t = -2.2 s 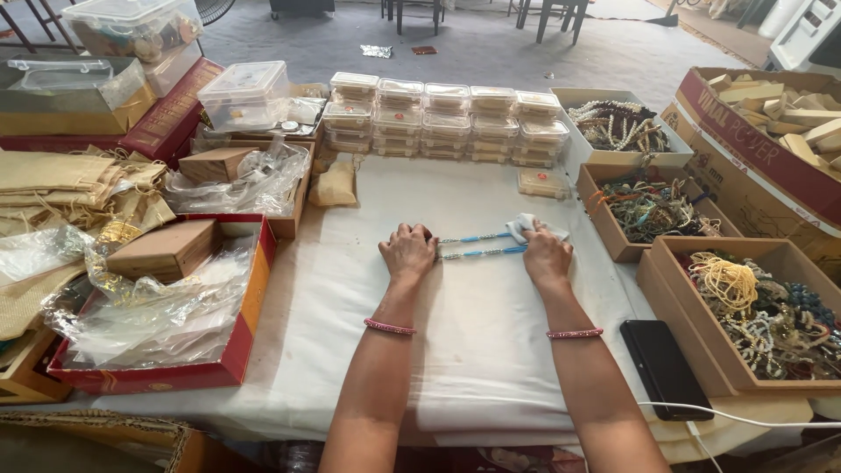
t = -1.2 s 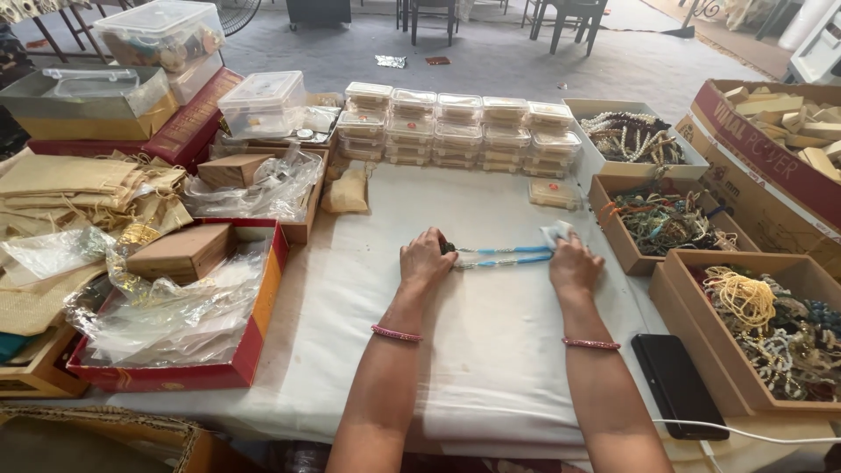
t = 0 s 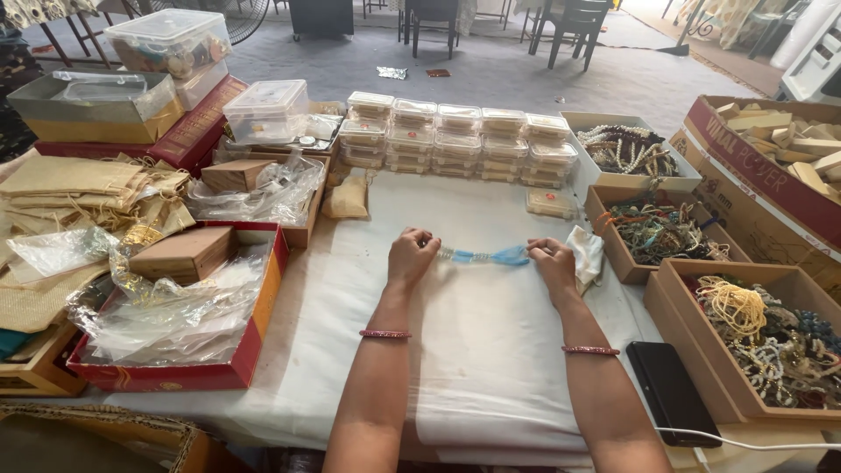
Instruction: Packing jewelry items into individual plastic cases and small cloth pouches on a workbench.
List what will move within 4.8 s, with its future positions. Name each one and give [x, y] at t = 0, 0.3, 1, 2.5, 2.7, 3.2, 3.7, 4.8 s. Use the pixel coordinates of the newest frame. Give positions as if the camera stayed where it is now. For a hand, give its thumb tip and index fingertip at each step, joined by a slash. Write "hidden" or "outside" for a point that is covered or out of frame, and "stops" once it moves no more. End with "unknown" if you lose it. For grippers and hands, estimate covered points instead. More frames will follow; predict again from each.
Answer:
white wiping cloth: [585, 254] [590, 240] [506, 243] [543, 250] [512, 226] [533, 239] [488, 241] [551, 248]
left hand: [437, 239]/[432, 239] [429, 249]/[426, 243] [427, 251]/[424, 245] [441, 258]/[439, 254] [441, 254]/[442, 250] [451, 275]/[443, 250] [450, 280]/[442, 234] [451, 275]/[449, 241]
right hand: [534, 249]/[531, 245] [566, 250]/[572, 238] [509, 256]/[494, 246] [533, 257]/[535, 259] [520, 245]/[508, 229] [538, 255]/[526, 248] [472, 262]/[473, 247] [548, 255]/[537, 249]

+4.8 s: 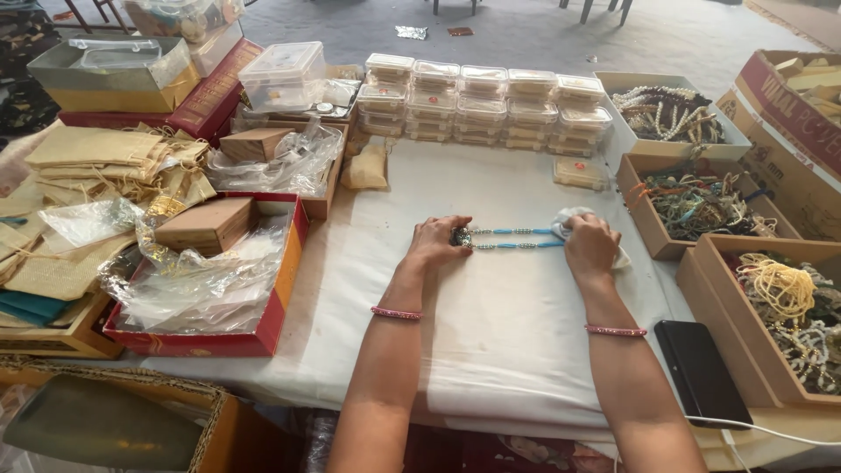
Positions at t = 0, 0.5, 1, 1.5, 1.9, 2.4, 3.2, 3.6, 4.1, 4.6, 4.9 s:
blue beaded necklace with metal pendant: [509, 238] [493, 239] [510, 237] [507, 236] [508, 238] [508, 237] [510, 237] [491, 249] [501, 245] [496, 243] [490, 247]
white wiping cloth: [578, 223] [513, 220] [563, 200] [553, 227] [511, 204] [576, 218] [587, 227] [509, 223] [538, 210] [556, 225] [500, 217]
left hand: [470, 252]/[469, 217] [473, 257]/[467, 216] [476, 256]/[469, 218] [475, 253]/[471, 223] [482, 256]/[471, 228] [477, 255]/[469, 231] [478, 254]/[471, 230] [476, 248]/[463, 246] [469, 248]/[475, 244] [449, 235]/[446, 233] [475, 238]/[476, 232]
right hand: [574, 231]/[563, 224] [494, 241]/[496, 228] [563, 213]/[568, 207] [554, 241]/[545, 240] [523, 224]/[508, 210] [571, 227]/[562, 221] [589, 232]/[581, 236] [525, 242]/[500, 236] [556, 226]/[533, 208] [560, 236]/[545, 236] [530, 233]/[502, 211]

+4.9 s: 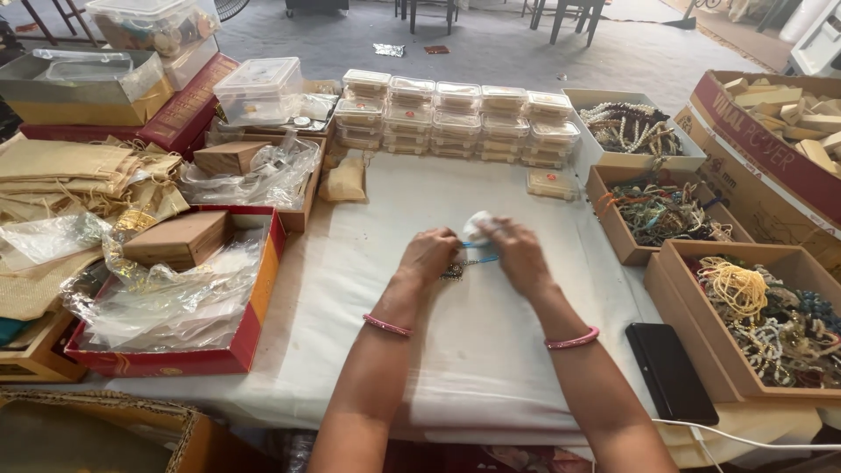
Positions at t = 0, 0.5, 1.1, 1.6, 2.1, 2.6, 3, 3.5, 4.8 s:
white wiping cloth: [480, 227] [539, 232] [541, 232] [483, 235] [555, 244] stops
left hand: [456, 249]/[457, 243] [427, 241]/[429, 239] [413, 238]/[414, 238] [441, 249]/[445, 250] [447, 244]/[447, 247] [462, 244]/[466, 231] [462, 243]/[470, 223] [459, 242]/[470, 218] [430, 220]/[433, 209]
right hand: [509, 243]/[482, 222] [541, 243]/[528, 236] [529, 247]/[517, 247] [496, 248]/[476, 245] [483, 242]/[484, 226] [477, 242]/[474, 241] [475, 244]/[474, 240] [477, 241]/[479, 240] [486, 237]/[485, 232]

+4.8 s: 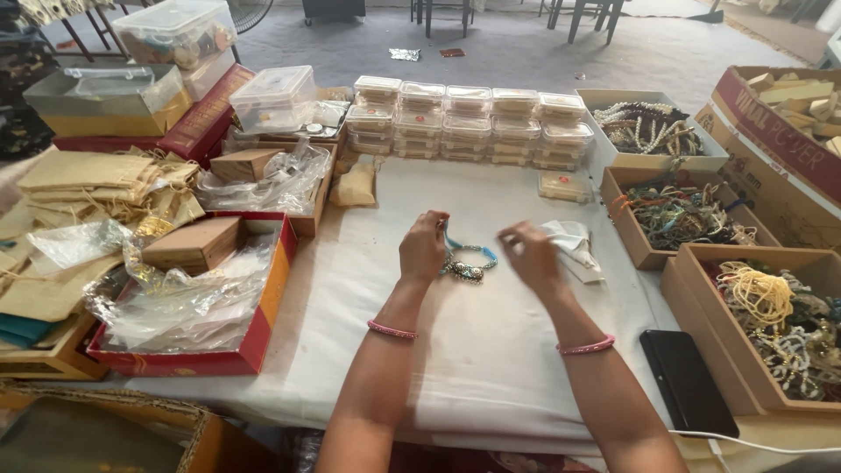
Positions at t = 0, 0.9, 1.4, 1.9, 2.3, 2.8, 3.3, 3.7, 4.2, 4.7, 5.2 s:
blue beaded necklace with metal pendant: [468, 259] [477, 250] [448, 250] [471, 246] [469, 245] [436, 242] [446, 246] [446, 248] [478, 251] [483, 248] [496, 259]
white wiping cloth: [572, 247] [559, 233] [452, 258] [515, 219] [516, 232] [548, 221] [537, 235] [551, 244] [551, 244] [551, 244] [536, 228]
left hand: [443, 224]/[446, 213] [416, 242]/[411, 232] [413, 238]/[414, 234] [426, 241]/[422, 237] [423, 241]/[424, 234] [486, 254]/[476, 222] [515, 284]/[504, 265] [502, 268]/[507, 254] [485, 230]/[483, 215] [454, 237]/[446, 233] [452, 247]/[439, 241]
right hand: [500, 241]/[499, 236] [540, 233]/[561, 218] [477, 265]/[451, 258] [522, 236]/[519, 229] [520, 245]/[512, 243] [558, 237]/[548, 222] [549, 246]/[539, 233] [520, 238]/[510, 224] [491, 246]/[482, 249] [516, 243]/[517, 246] [546, 233]/[548, 225]

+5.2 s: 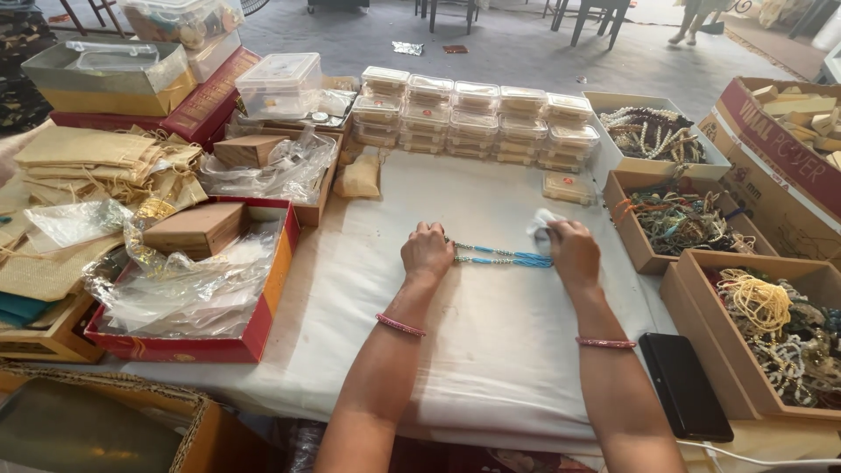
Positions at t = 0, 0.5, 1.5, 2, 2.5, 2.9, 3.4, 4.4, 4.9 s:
blue beaded necklace with metal pendant: [497, 256] [493, 252] [498, 254] [489, 253] [494, 255] [495, 252] [524, 251] [485, 248] [488, 248]
white wiping cloth: [544, 226] [525, 238] [558, 238] [491, 242] [503, 221] [525, 238] [471, 242] [596, 250] [596, 250]
right hand: [548, 232]/[550, 225] [531, 244]/[521, 245] [555, 242]/[552, 238] [492, 251]/[481, 241] [509, 237]/[502, 225] [530, 246]/[521, 242] [476, 260]/[471, 248] [524, 253]/[523, 243] [542, 237]/[542, 236]

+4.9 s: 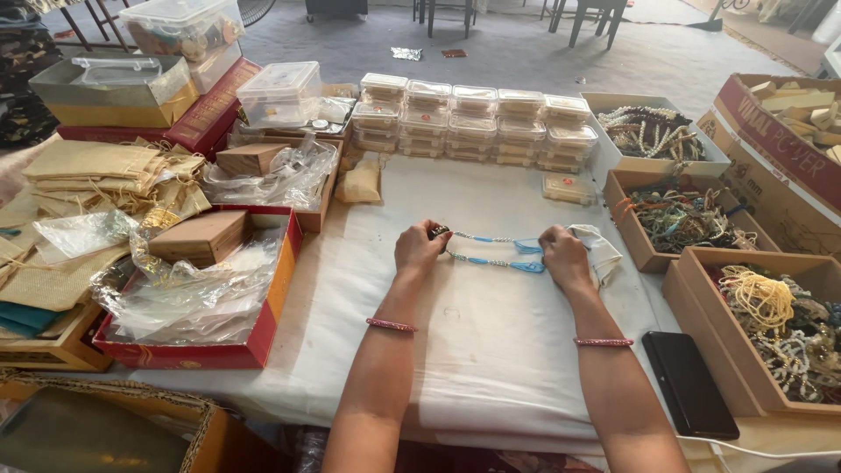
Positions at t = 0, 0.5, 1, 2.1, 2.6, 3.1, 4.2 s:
blue beaded necklace with metal pendant: [489, 251] [478, 242] [487, 241] [488, 240] [492, 246] [524, 247] [492, 247]
white wiping cloth: [598, 251] [598, 251] [598, 251] [503, 236] [570, 233] [489, 241] [535, 230]
left hand: [452, 234]/[441, 231] [435, 218]/[424, 217] [442, 233]/[444, 230] [443, 244]/[443, 235] [455, 250]/[454, 242] [456, 250]/[455, 241] [471, 266]/[456, 242]
right hand: [542, 239]/[543, 238] [527, 257]/[535, 252] [547, 245]/[540, 239] [482, 248]/[468, 228] [545, 243]/[542, 241] [458, 274]/[460, 238] [532, 250]/[511, 239]

